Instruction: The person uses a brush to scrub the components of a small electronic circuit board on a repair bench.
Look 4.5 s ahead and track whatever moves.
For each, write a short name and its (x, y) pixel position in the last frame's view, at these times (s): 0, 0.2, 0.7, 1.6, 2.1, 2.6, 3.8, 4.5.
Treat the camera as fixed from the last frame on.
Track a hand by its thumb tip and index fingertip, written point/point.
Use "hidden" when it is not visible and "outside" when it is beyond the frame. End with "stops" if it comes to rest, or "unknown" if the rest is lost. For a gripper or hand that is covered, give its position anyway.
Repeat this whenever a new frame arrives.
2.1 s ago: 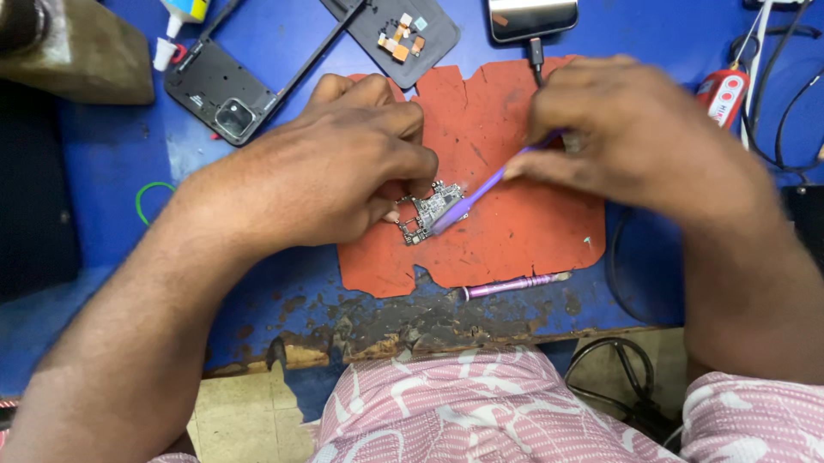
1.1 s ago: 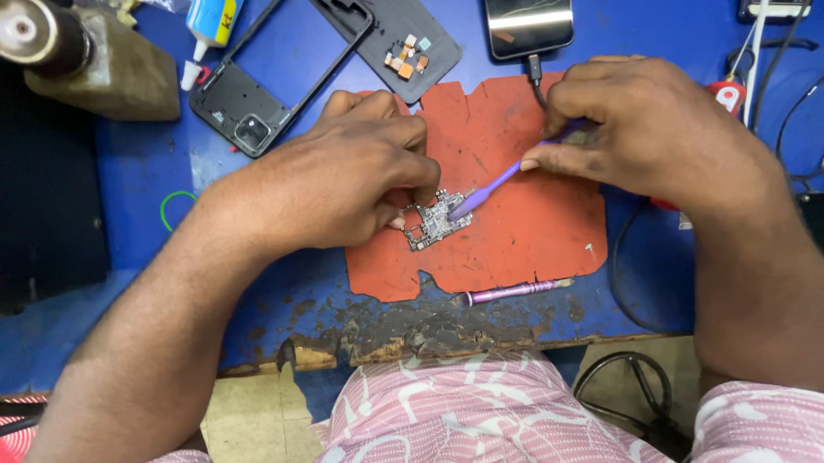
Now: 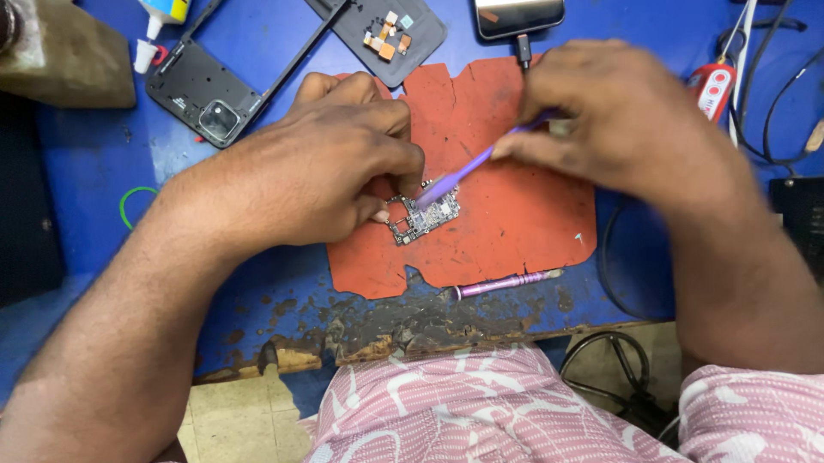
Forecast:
purple toothbrush: (484, 157) (462, 176) (488, 158) (498, 163) (466, 197) (482, 188) (486, 183) (502, 172)
right hand: (495, 168)/(526, 131) (495, 174)/(532, 132) (492, 165)/(521, 128) (503, 174)/(536, 132) (499, 195)/(534, 152) (502, 193)/(537, 149) (511, 190)/(535, 150) (508, 181)/(539, 140)

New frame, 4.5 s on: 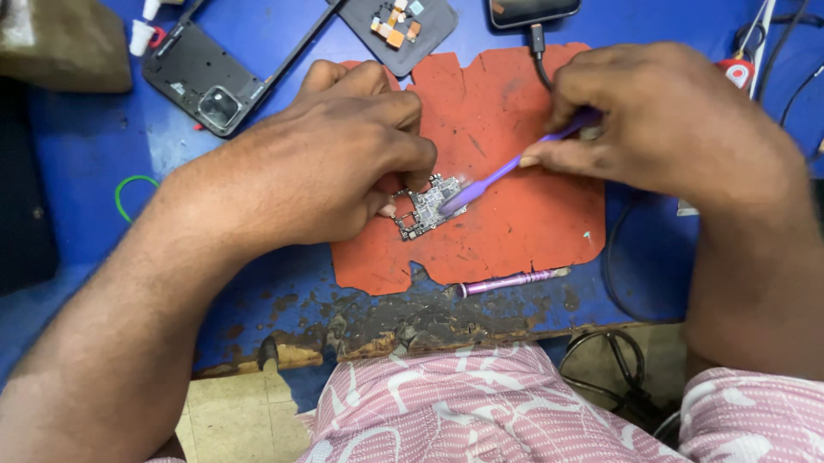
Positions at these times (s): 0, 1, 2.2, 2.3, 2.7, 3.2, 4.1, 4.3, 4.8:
purple toothbrush: (512, 165) (486, 165) (503, 153) (472, 172) (481, 168) (496, 173) (493, 179) (501, 177) (472, 198)
right hand: (519, 174)/(552, 132) (503, 169)/(526, 122) (509, 164)/(537, 124) (502, 172)/(544, 129) (501, 175)/(530, 132) (530, 179)/(564, 136) (513, 187)/(549, 143) (510, 184)/(544, 139) (501, 198)/(546, 158)

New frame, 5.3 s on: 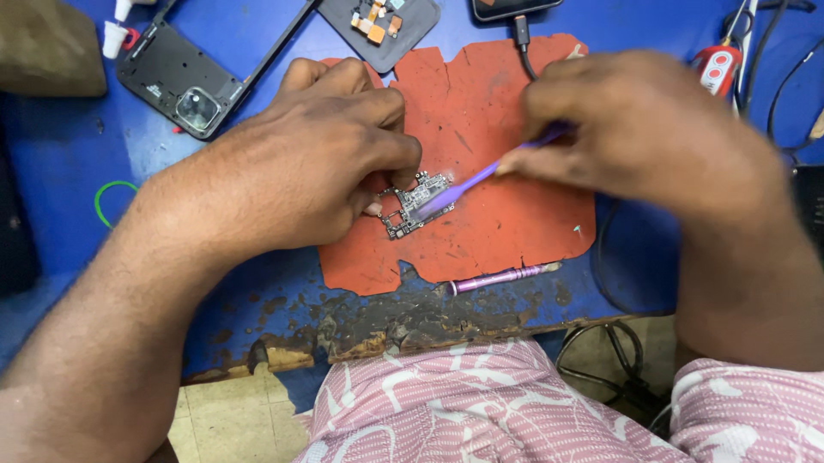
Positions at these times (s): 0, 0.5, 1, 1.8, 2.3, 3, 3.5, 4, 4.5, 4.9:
purple toothbrush: (489, 171) (482, 166) (487, 154) (452, 181) (490, 159) (477, 164) (469, 170) (467, 170) (484, 161) (496, 154)
right hand: (507, 184)/(534, 137) (528, 169)/(567, 132) (496, 165)/(529, 126) (484, 182)/(523, 145) (502, 171)/(536, 133) (495, 172)/(530, 133) (486, 178)/(516, 139) (494, 174)/(527, 136) (499, 173)/(526, 136) (496, 164)/(530, 122)

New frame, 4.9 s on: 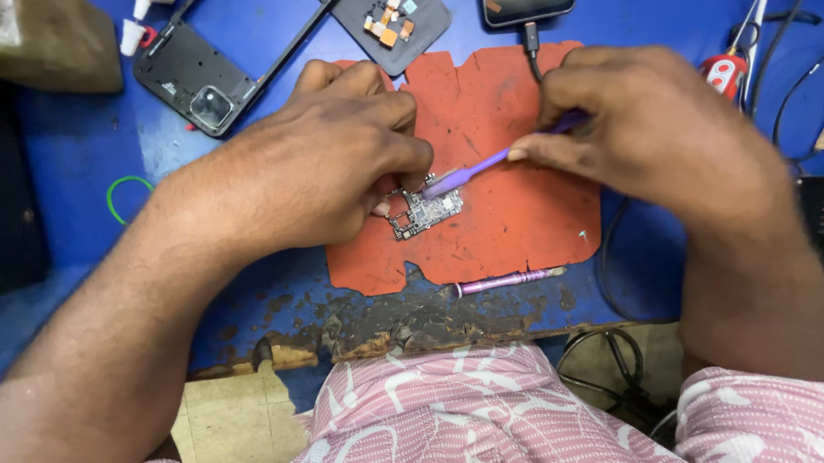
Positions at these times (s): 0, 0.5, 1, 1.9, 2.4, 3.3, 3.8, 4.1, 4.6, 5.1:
purple toothbrush: (501, 156) (465, 171) (500, 156) (510, 175) (459, 203) (506, 182) (458, 212) (478, 203) (479, 200) (495, 190)
left hand: (381, 206)/(405, 184) (377, 201)/(399, 190) (387, 203)/(400, 189) (390, 206)/(401, 192) (389, 209)/(400, 192) (388, 207)/(399, 196) (394, 215)/(405, 192) (388, 211)/(399, 195) (397, 210)/(405, 194) (387, 213)/(395, 199)
right hand: (501, 166)/(535, 125) (510, 173)/(542, 137) (507, 166)/(539, 129) (517, 188)/(544, 149) (496, 199)/(525, 161) (515, 195)/(541, 154) (497, 213)/(534, 178) (505, 205)/(537, 168) (495, 205)/(528, 167) (511, 198)/(542, 164)

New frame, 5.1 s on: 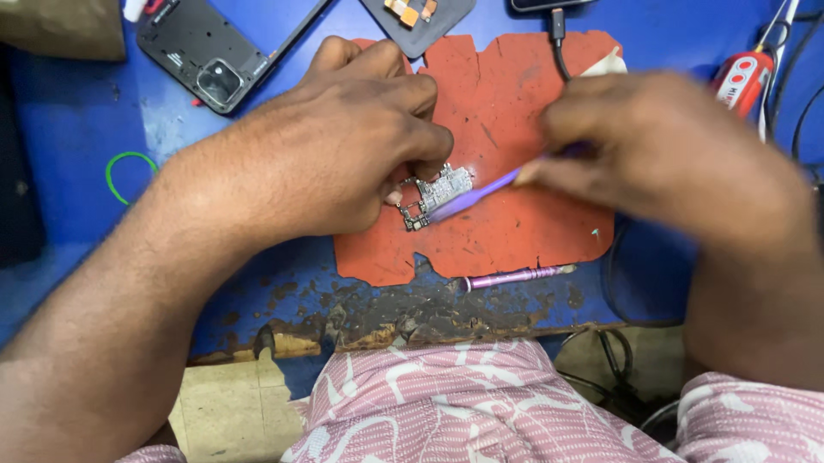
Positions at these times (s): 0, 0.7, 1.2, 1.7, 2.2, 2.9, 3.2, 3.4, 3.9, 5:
purple toothbrush: (509, 179) (487, 189) (517, 173) (486, 190) (513, 158) (477, 172) (479, 171) (520, 147) (471, 179) (493, 165)
right hand: (525, 187)/(559, 154) (515, 193)/(555, 155) (535, 184)/(558, 150) (519, 187)/(562, 151) (546, 171)/(577, 139) (511, 178)/(551, 143) (517, 178)/(557, 143) (529, 155)/(568, 117) (497, 183)/(536, 149) (518, 178)/(552, 144)

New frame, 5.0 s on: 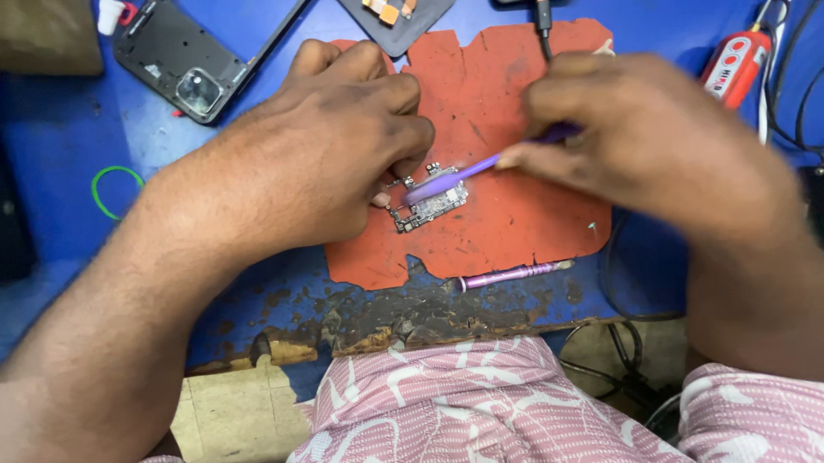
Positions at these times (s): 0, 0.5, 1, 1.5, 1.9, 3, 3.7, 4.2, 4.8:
purple toothbrush: (487, 163) (477, 165) (487, 158) (482, 156) (476, 165) (543, 96) (495, 153) (507, 141) (488, 146)
left hand: (381, 197)/(392, 177) (378, 195)/(392, 176) (379, 198)/(394, 176) (380, 200)/(388, 177) (381, 193)/(395, 173) (392, 203)/(388, 184) (401, 235)/(409, 172) (393, 198)/(417, 172) (378, 203)/(411, 174)
right hand: (512, 175)/(546, 139) (491, 173)/(523, 133) (506, 171)/(542, 132) (518, 162)/(555, 127) (510, 169)/(552, 130) (581, 99)/(601, 71) (531, 142)/(547, 118) (505, 126)/(532, 102) (489, 132)/(517, 110)

